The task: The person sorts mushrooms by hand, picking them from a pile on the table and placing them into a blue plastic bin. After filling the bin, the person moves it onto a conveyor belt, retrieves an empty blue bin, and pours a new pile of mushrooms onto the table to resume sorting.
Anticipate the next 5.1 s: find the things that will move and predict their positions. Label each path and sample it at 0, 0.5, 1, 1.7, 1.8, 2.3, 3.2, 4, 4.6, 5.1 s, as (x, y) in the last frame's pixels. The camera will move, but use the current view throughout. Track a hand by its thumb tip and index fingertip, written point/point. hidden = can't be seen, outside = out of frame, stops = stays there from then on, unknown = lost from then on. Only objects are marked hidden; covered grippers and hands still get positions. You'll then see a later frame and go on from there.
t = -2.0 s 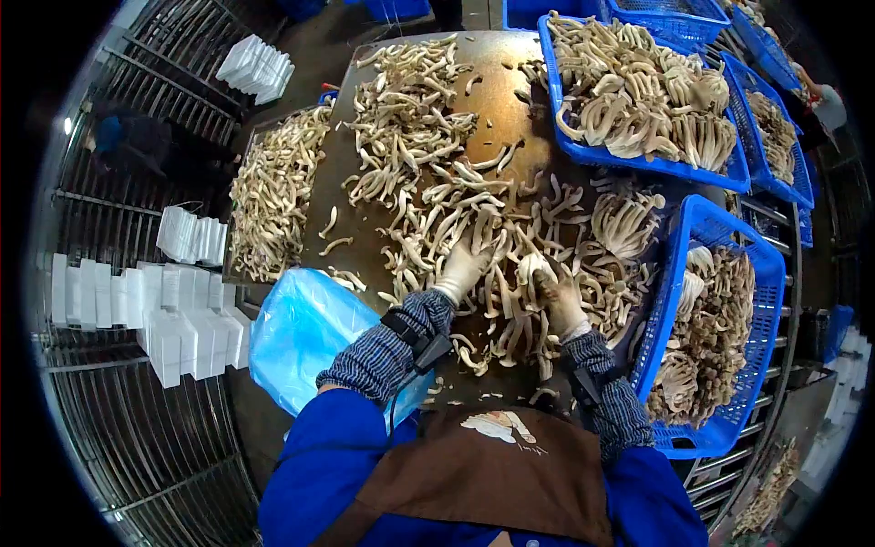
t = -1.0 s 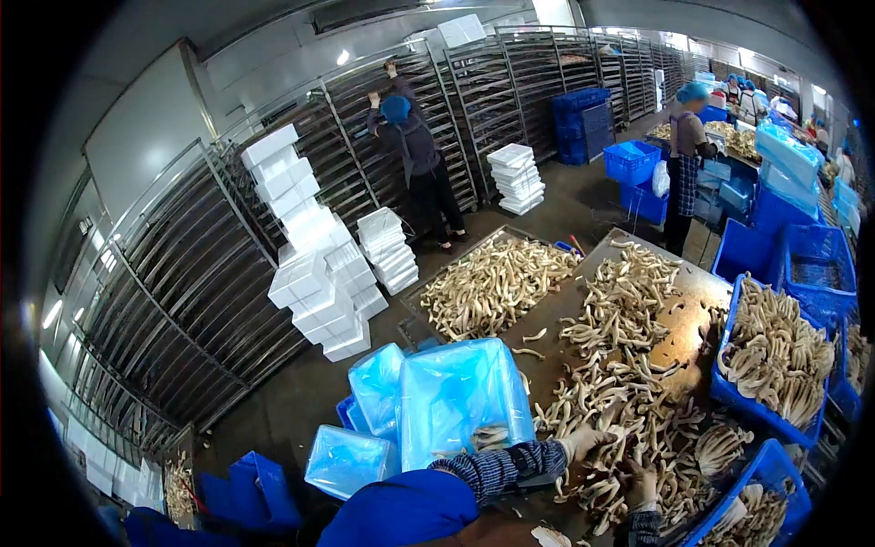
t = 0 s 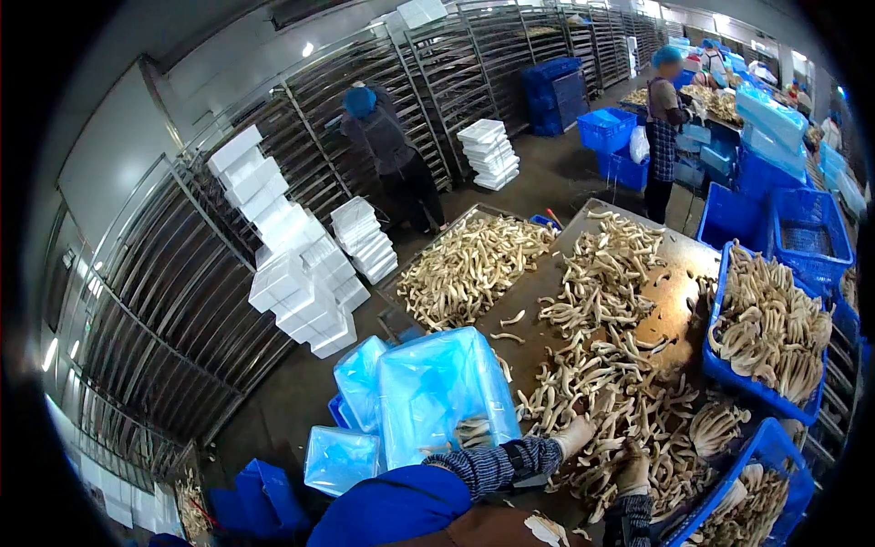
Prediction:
fan-shaped mushroom cluster: (718, 427) (718, 427) (718, 427) (718, 427) (718, 427) (718, 427) (718, 427) (718, 427) (718, 427) (696, 413)
left hand: (589, 435)/(594, 429) (607, 431)/(613, 423) (594, 407)/(593, 395) (603, 420)/(596, 407) (598, 408)/(596, 384) (579, 473)/(583, 471) (505, 504)/(509, 503) (611, 421)/(610, 418) (560, 482)/(564, 473) (429, 493)/(426, 491)
right hand: (625, 440)/(619, 437) (621, 443)/(628, 425) (619, 453)/(640, 448) (627, 439)/(641, 431) (640, 434)/(653, 431) (647, 488)/(659, 486) (629, 472)/(651, 466) (663, 473)/(670, 465) (713, 438)/(722, 433) (698, 424)/(702, 421)

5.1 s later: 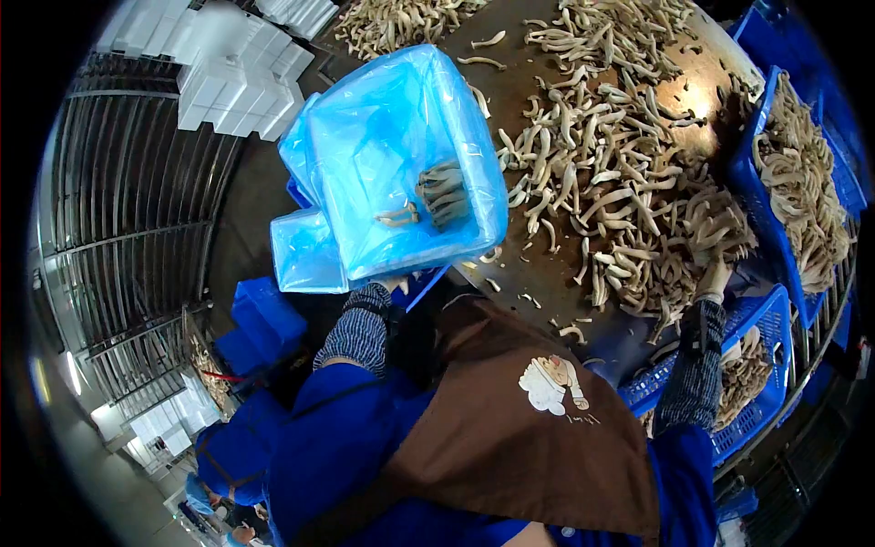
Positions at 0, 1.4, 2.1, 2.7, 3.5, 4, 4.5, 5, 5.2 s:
pale mushroom clump: hidden (607, 279) (605, 282) (618, 265) (619, 273) (611, 266) (616, 275) hidden hidden
left hand: (401, 272)/(397, 270) (597, 204)/(602, 194) (601, 257)/(620, 236) (606, 234)/(614, 225) (622, 228)/(629, 232) (620, 233)/(631, 228) (610, 155)/(600, 131) (673, 223)/(675, 242) (655, 235)/(660, 248)
right hand: (715, 241)/(717, 238) (644, 250)/(644, 241) (638, 262)/(635, 254) (643, 252)/(641, 241) (658, 243)/(648, 234) (631, 247)/(632, 221) (678, 254)/(690, 255) (675, 272)/(683, 266) (705, 247)/(712, 252)

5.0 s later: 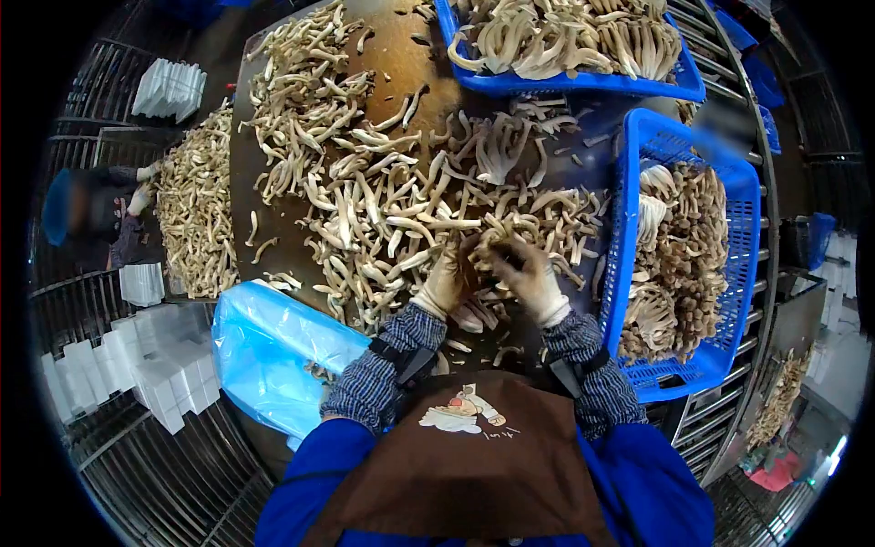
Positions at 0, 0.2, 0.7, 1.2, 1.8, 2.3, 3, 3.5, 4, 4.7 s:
fan-shaped mushroom cluster: (503, 145) (503, 145) (485, 175) hidden hidden hidden hidden hidden hidden hidden
left hand: (452, 230)/(482, 227) (453, 253)/(471, 252) (410, 412)/(412, 414) (414, 408)/(408, 387) (436, 223)/(427, 201) (441, 188)/(432, 176) (455, 265)/(447, 247) (395, 418)/(403, 419) (426, 390)/(422, 378) (404, 352)/(388, 342)
right hand: (505, 252)/(511, 235) (507, 201)/(527, 185) (491, 189)/(511, 165) (447, 283)/(443, 265) (586, 191)/(594, 187) (560, 191)/(583, 186) (463, 275)/(459, 245) (502, 176)/(502, 154) (419, 347)/(406, 316) (434, 358)/(409, 346)

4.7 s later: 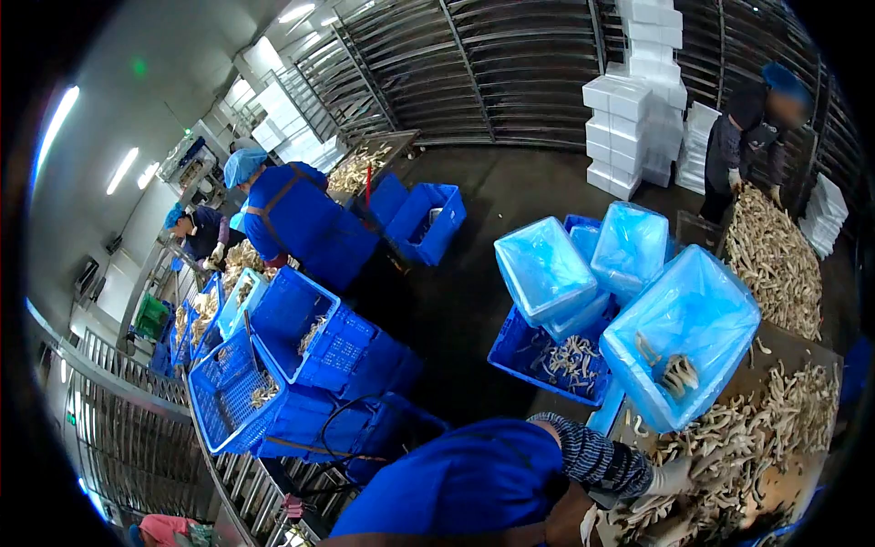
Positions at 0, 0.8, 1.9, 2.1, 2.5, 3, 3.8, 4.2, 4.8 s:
left hand: (690, 478)/(692, 462) (683, 470)/(688, 460) (680, 494)/(686, 487) (698, 484)/(699, 478) (674, 512)/(678, 504) (704, 494)/(708, 487) (691, 509)/(692, 506) (687, 518)/(689, 516) (645, 493)/(642, 493)
right hand: (688, 506)/(708, 496) (682, 495)/(695, 486) (671, 532)/(680, 526) (703, 528)/(705, 523) (663, 510)/(661, 520) (679, 522)/(691, 515) (689, 520)/(705, 512) (666, 522)/(683, 515) (668, 546)/outside

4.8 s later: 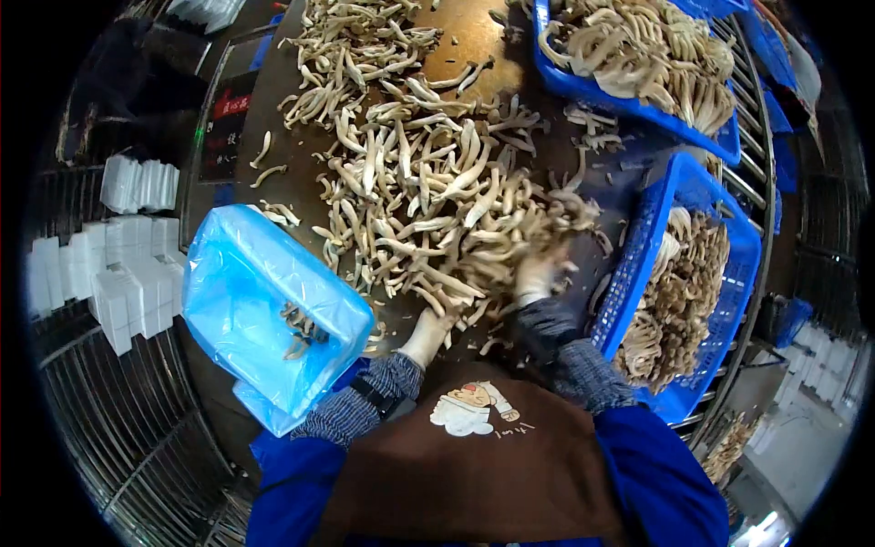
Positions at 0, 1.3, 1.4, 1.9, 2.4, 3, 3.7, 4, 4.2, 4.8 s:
blue perforated plastic basket: (680, 287) (680, 287) (680, 287) (680, 287) (680, 287) (680, 287) (680, 287) (680, 287) (680, 287) (666, 335)
left hand: (452, 307)/(454, 306) (446, 204)/(459, 180) (411, 164)/(413, 130) (432, 165)/(426, 139) (401, 177)/(405, 170) (347, 132)/(351, 112) (392, 145)/(399, 131) (434, 167)/(427, 134) (501, 259)/(501, 234) (581, 332)/(577, 303)
right hand: (534, 233)/(561, 230) (601, 224)/(605, 200) (668, 284)/(672, 268) (553, 290)/(555, 270) (411, 195)/(421, 186) (410, 137)/(428, 110) (418, 175)/(439, 156) (610, 270)/(618, 241) (731, 365)/(732, 358) (708, 415)/(704, 411)

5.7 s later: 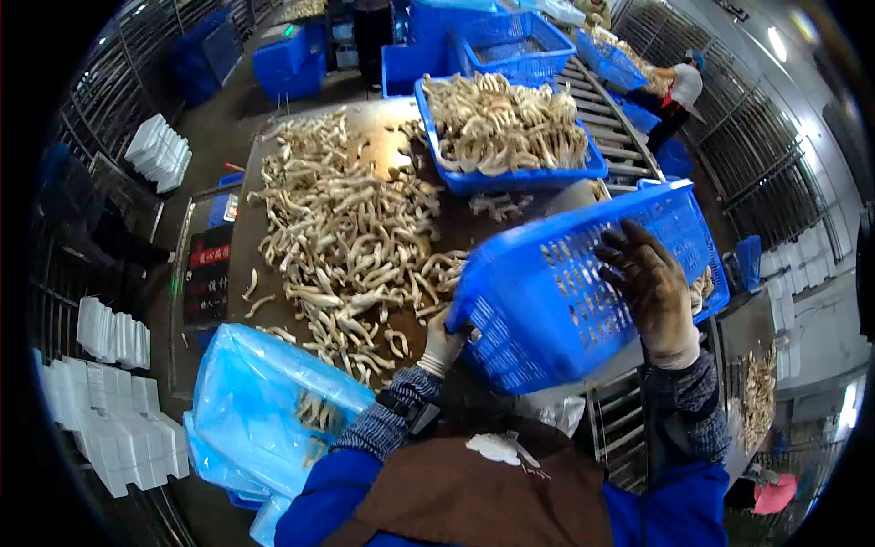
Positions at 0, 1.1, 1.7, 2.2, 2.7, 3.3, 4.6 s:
blue perforated plastic basket: (585, 284) (620, 317) (613, 454) (624, 471) (651, 410) (662, 390) (662, 390)
small white-stemmed mushroom clump: hidden hidden hidden (615, 316) (624, 312) (521, 376) hidden
left hand: (473, 318)/(467, 308) (544, 334)/(543, 327) (584, 453)/(593, 452) (603, 319)/(618, 320) (624, 315)/(626, 303) (509, 373)/(506, 363) (574, 304)/(590, 294)
right hand: (656, 248)/(633, 226) (641, 386)/(630, 370) (624, 518)/(618, 513) (596, 511)/(592, 509) (611, 433)/(605, 430) (527, 379)/(517, 358) (621, 390)/(624, 395)

